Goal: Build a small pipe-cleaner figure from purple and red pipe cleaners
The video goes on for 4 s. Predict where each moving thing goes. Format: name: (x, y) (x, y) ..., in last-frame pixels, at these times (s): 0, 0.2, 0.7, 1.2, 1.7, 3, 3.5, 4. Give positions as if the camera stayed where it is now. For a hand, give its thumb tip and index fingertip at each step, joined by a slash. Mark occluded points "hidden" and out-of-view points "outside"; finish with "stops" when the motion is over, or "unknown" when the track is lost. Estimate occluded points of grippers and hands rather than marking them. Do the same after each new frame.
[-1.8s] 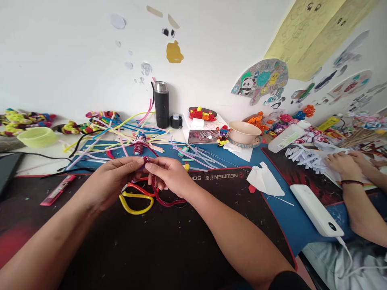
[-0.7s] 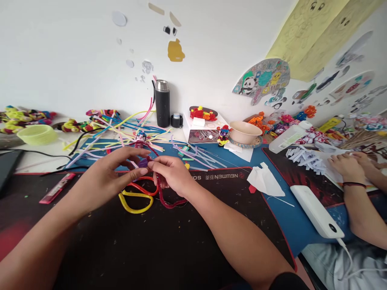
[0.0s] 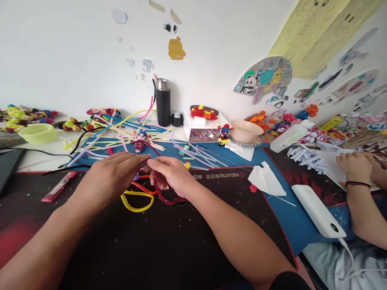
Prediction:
left hand: (141, 165)/(151, 159) (140, 160)/(146, 158) (147, 157)/(146, 162) (150, 158)/(147, 163) (150, 160)/(147, 161) (151, 159)/(147, 165) (150, 167)/(156, 156) (144, 161)/(150, 158)
right hand: (142, 158)/(146, 171) (140, 160)/(143, 173) (140, 162)/(143, 173) (139, 163)/(146, 170) (141, 165)/(146, 170) (141, 164)/(149, 171) (146, 159)/(153, 167) (142, 160)/(149, 172)

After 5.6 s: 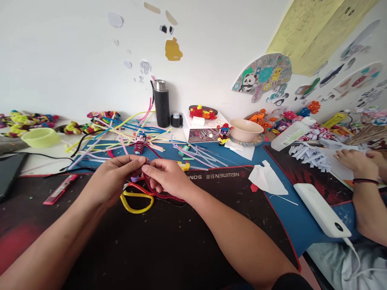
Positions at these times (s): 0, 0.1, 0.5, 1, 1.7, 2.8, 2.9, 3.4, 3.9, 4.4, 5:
right hand: (136, 167)/(147, 177) (134, 170)/(145, 178) (133, 169)/(144, 180) (132, 170)/(143, 179) (140, 167)/(146, 175) (144, 163)/(150, 172) (142, 163)/(150, 171) (138, 162)/(152, 173) (136, 167)/(142, 176) (137, 166)/(146, 175) (140, 165)/(147, 174)

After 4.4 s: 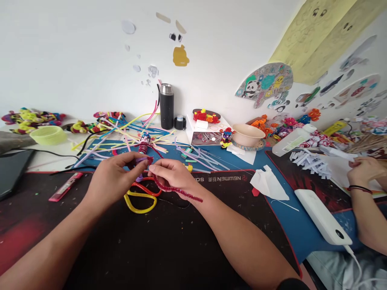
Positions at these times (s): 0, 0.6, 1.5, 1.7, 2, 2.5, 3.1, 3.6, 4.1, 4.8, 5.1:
right hand: (144, 165)/(152, 175) (146, 164)/(153, 174) (144, 163)/(151, 170) (144, 163)/(152, 171) (145, 163)/(153, 172) (151, 161)/(156, 170) (150, 160)/(155, 170) (144, 165)/(151, 176) stops

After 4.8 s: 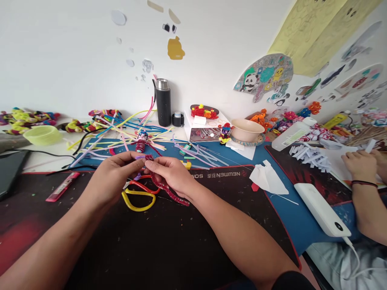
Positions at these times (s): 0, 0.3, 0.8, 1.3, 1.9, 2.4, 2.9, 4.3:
left hand: (153, 162)/(146, 161) (148, 161)/(146, 162) (150, 160)/(146, 163) (148, 157)/(146, 163) (155, 161)/(144, 171) (148, 168)/(152, 157) (145, 164)/(150, 161) (151, 163)/(147, 162)

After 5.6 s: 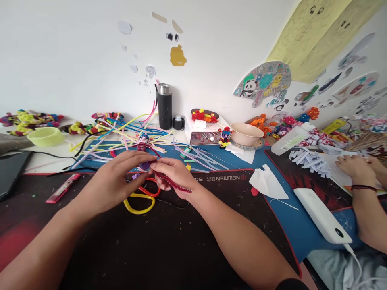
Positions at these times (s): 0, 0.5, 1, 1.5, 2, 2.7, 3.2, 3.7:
left hand: (150, 172)/(157, 160) (147, 164)/(152, 162) (155, 161)/(151, 161) (152, 159)/(150, 161) (152, 159)/(151, 163) (152, 160)/(145, 171) (147, 161)/(143, 169) (149, 164)/(146, 166)
right hand: (146, 163)/(151, 173) (142, 166)/(146, 176) (144, 163)/(147, 175) (142, 165)/(150, 177) (142, 164)/(150, 174) (136, 173)/(145, 180) stops

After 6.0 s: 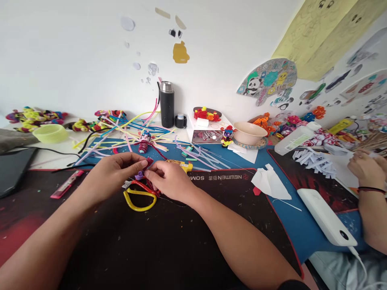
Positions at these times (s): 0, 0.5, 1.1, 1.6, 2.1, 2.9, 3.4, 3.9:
right hand: (143, 173)/(150, 179) (146, 173)/(151, 180) (146, 170)/(151, 178) (145, 169)/(149, 177) (144, 166)/(150, 169) (144, 167)/(152, 173) (144, 168)/(148, 176) (144, 167)/(148, 175)

